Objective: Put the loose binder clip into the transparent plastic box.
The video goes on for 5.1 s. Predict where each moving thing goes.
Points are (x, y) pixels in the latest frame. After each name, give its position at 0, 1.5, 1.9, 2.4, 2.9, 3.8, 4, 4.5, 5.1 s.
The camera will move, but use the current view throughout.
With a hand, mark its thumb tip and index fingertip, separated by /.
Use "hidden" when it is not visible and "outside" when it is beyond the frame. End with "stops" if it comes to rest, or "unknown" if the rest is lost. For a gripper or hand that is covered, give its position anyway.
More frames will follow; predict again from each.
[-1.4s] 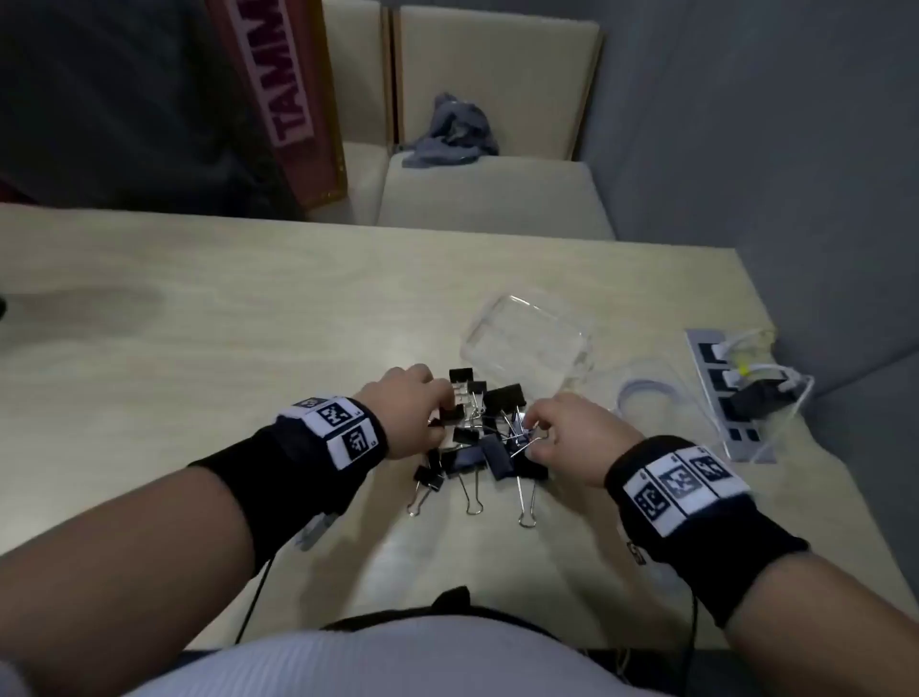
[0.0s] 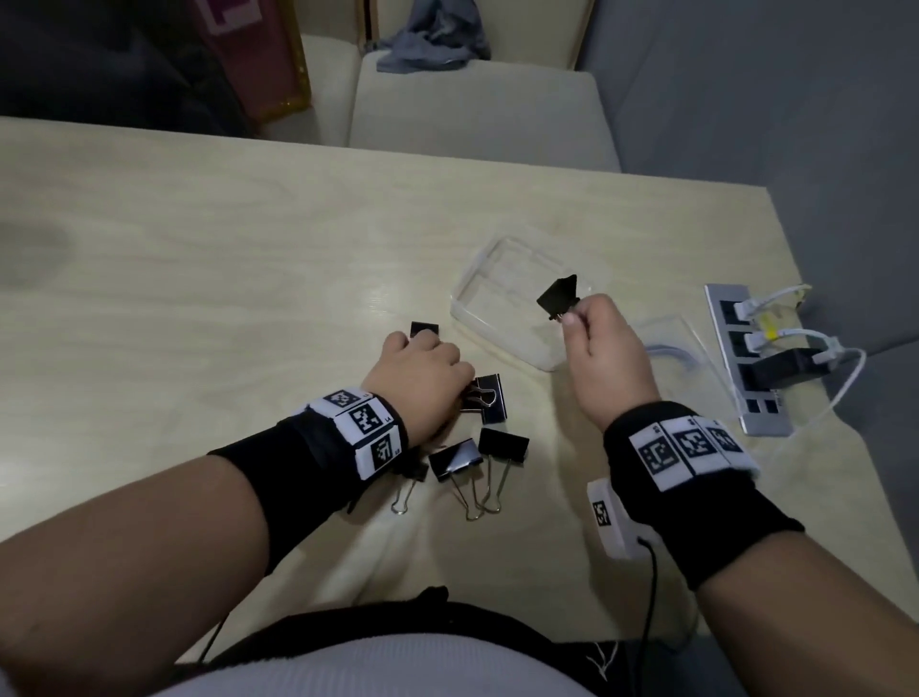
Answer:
transparent plastic box: (523, 299) (512, 350) (517, 355) stops
large black binder clip: (559, 296) (522, 397) (513, 391) (532, 402) stops
large black binder clip: (503, 446) (503, 446) (503, 446) (517, 476) (556, 487) (548, 385) (549, 396) stops
large black binder clip: (455, 458) (455, 458) (455, 458) (467, 478) (459, 507) (477, 355) stops
large black binder clip: (490, 398) (490, 398) (490, 398) (490, 398) (490, 398) (490, 398) (489, 445) (504, 460) (526, 381)
small black binder clip: hidden hidden hidden hidden hidden (402, 449) (402, 449) (400, 459) (417, 474)
left hand: (456, 392)/(460, 377) (472, 373)/(466, 338) (458, 384)/(449, 349) (447, 471)/(467, 445) (449, 489)/(475, 465) (471, 376)/(470, 336) (456, 382)/(451, 352) (401, 502)/(422, 435) (419, 494)/(428, 441)
right hand: (569, 313)/(569, 325) (524, 364)/(488, 334) (524, 403)/(514, 399) (515, 486)/(523, 464) (535, 504)/(547, 465) (521, 430)/(526, 411) (479, 484)/(475, 435) (493, 469)/(505, 439) (508, 389)/(517, 359)

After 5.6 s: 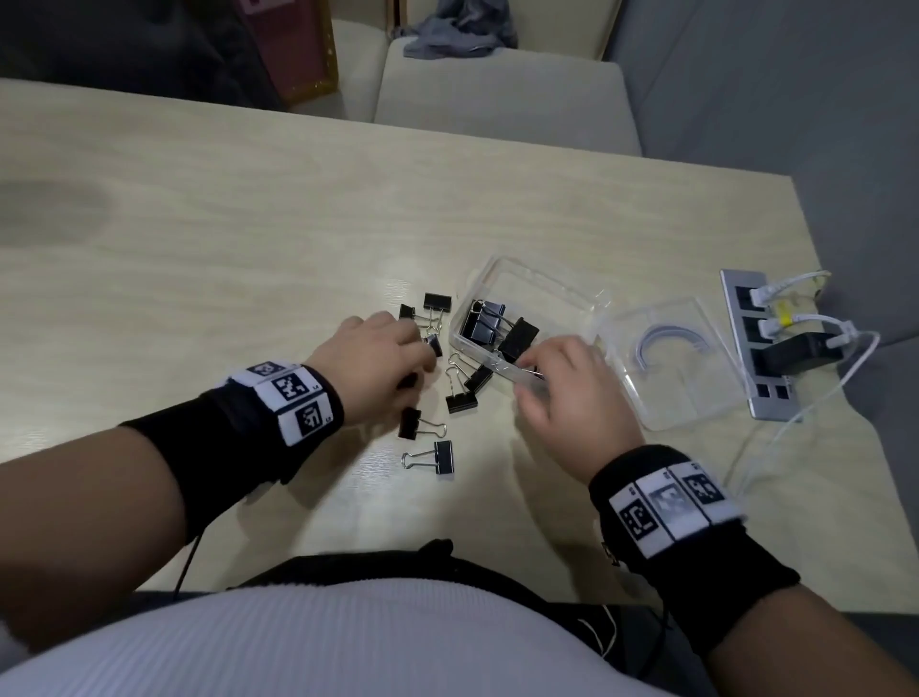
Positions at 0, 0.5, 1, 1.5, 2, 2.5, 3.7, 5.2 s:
small black binder clip: (444, 457) (460, 459) (572, 291) (563, 303) stops
small black binder clip: (478, 378) (478, 378) (478, 378) (478, 378) (478, 378) (478, 378) hidden (569, 314)
small black binder clip: (461, 402) (461, 402) (461, 402) (495, 404) (516, 406) (527, 316) stops
small black binder clip: (408, 379) (392, 371) (390, 374) (392, 372) (511, 253) (490, 300) stops
left hand: (420, 391)/(426, 371) (380, 386)/(402, 363) (390, 385)/(403, 367) (398, 384)/(394, 364) (516, 264)/(505, 240) (436, 367)/(436, 341) (417, 347)/(426, 314) (485, 276)/(486, 262)
right hand: (522, 385)/(520, 365) (468, 458)/(458, 444) (554, 289)/(571, 273) (478, 447)/(462, 410) (500, 419)/(502, 394) (559, 303)/(584, 271) (497, 439)/(475, 421) (543, 322)/(557, 290)

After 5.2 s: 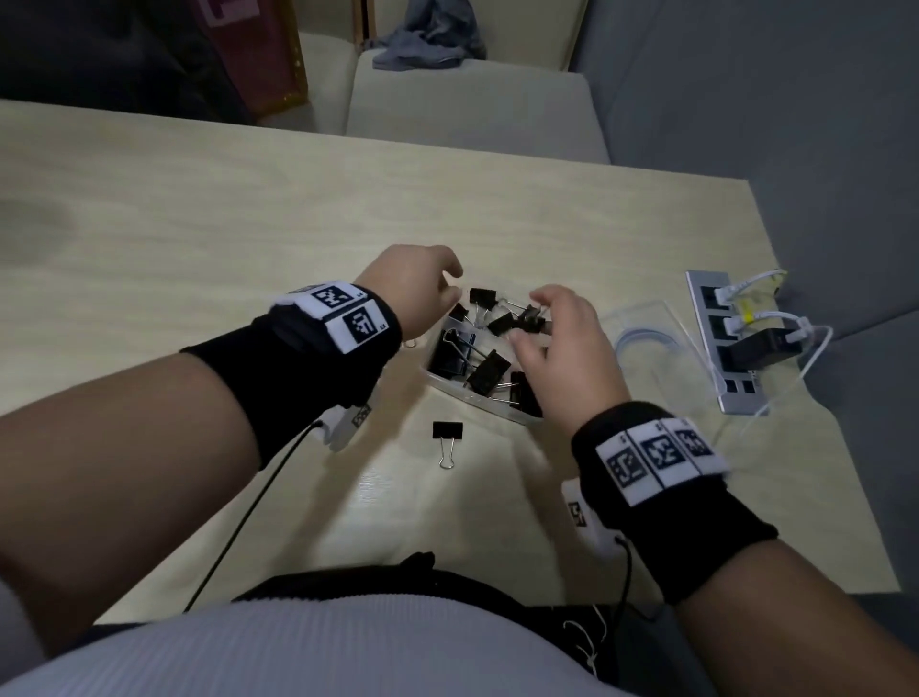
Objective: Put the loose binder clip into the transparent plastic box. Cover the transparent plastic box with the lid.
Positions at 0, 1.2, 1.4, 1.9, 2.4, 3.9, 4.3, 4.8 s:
transparent lid with handle: (653, 359) (653, 359) (653, 359) (653, 359) (655, 379) (660, 370) (632, 250) (513, 311)
small black binder clip: (413, 311) (413, 311) (413, 311) (407, 357) (393, 359) (483, 294) (472, 290) hidden
small black binder clip: (447, 430) (534, 353) (550, 323) (556, 334) (556, 334) (556, 334) hidden hidden
left hand: (457, 285)/(458, 271) (473, 297)/(460, 244) (400, 292)/(415, 260) (392, 353)/(406, 326) (387, 373)/(381, 350) (474, 300)/(479, 273) (475, 294)/(469, 263) (462, 287)/(436, 231)
right hand: (516, 328)/(528, 297) (515, 351)/(515, 346) (540, 337)/(552, 310) (607, 386)/(628, 367) (594, 405)/(629, 377) (626, 392)/(636, 384) (691, 274)/(690, 271) (596, 328)/(590, 304)

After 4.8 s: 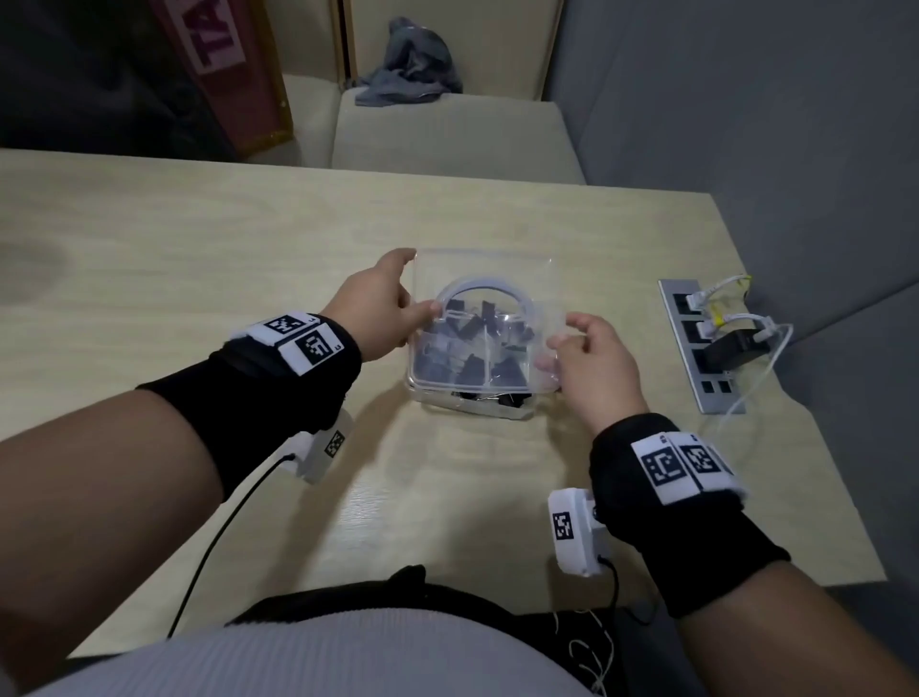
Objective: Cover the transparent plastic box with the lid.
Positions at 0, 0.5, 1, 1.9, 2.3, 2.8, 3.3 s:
transparent plastic box: (475, 359) (475, 359) (475, 359) (452, 363) (446, 358) stops
transparent lid with handle: (484, 320) (482, 336) (481, 351) (452, 348) (445, 347) stops
large black binder clip: (508, 379) (508, 379) (508, 379) (475, 379) stops
large black binder clip: (435, 361) (435, 361) (435, 361) (407, 377) (397, 371) stops
large black binder clip: (470, 375) (470, 375) (470, 375) (441, 380) stops
left hand: (441, 303)/(414, 252) (434, 300)/(421, 273) (425, 332)/(419, 314) (416, 328)/(419, 323) (386, 322)/(377, 313) (376, 322)/(375, 312) (378, 336)/(373, 350)
right hand: (570, 336)/(564, 314) (558, 351)/(558, 326) (542, 355)/(555, 328) (518, 361)/(521, 345) (519, 358)/(519, 348) (513, 351)/(513, 353) (524, 353)/(525, 349)

